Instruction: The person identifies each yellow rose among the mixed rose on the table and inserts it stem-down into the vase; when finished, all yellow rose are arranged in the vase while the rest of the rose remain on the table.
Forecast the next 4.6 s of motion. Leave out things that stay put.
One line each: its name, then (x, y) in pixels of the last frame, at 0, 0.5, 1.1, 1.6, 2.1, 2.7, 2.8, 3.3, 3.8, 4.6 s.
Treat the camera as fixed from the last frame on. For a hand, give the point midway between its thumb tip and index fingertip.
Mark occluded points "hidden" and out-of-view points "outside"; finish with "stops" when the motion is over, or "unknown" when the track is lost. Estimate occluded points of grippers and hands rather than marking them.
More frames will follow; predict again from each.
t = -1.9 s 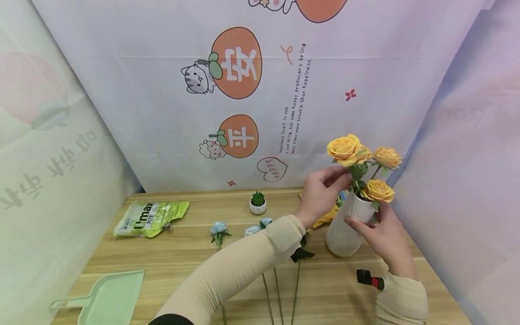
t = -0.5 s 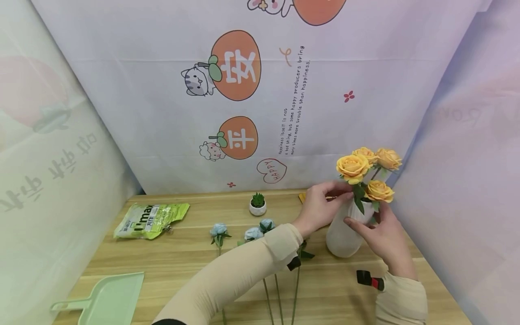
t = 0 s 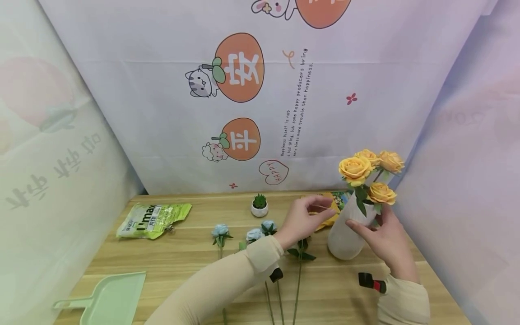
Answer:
yellow rose: (302, 253) (302, 253) (302, 253) (302, 253) (302, 253) (305, 248) (305, 248) (305, 247) (302, 239) (292, 192)
left hand: (339, 207) (315, 228) (307, 251) (310, 260) (313, 264) (313, 263) (312, 263) (305, 258) (302, 251) (296, 206)

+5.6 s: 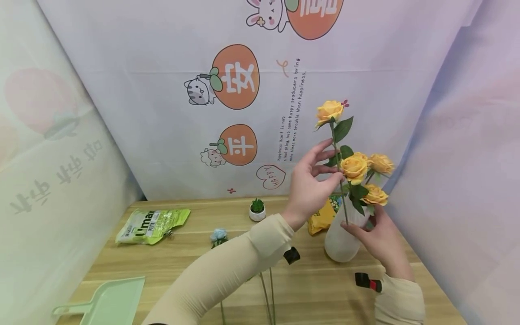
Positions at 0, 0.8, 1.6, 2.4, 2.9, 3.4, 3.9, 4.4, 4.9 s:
yellow rose: (334, 137) (330, 119) (340, 144) (337, 163) (341, 167) (347, 176) stops
left hand: (344, 157) (343, 137) (350, 163) (353, 181) (351, 180) (354, 191) (354, 194) (349, 196) (313, 203)

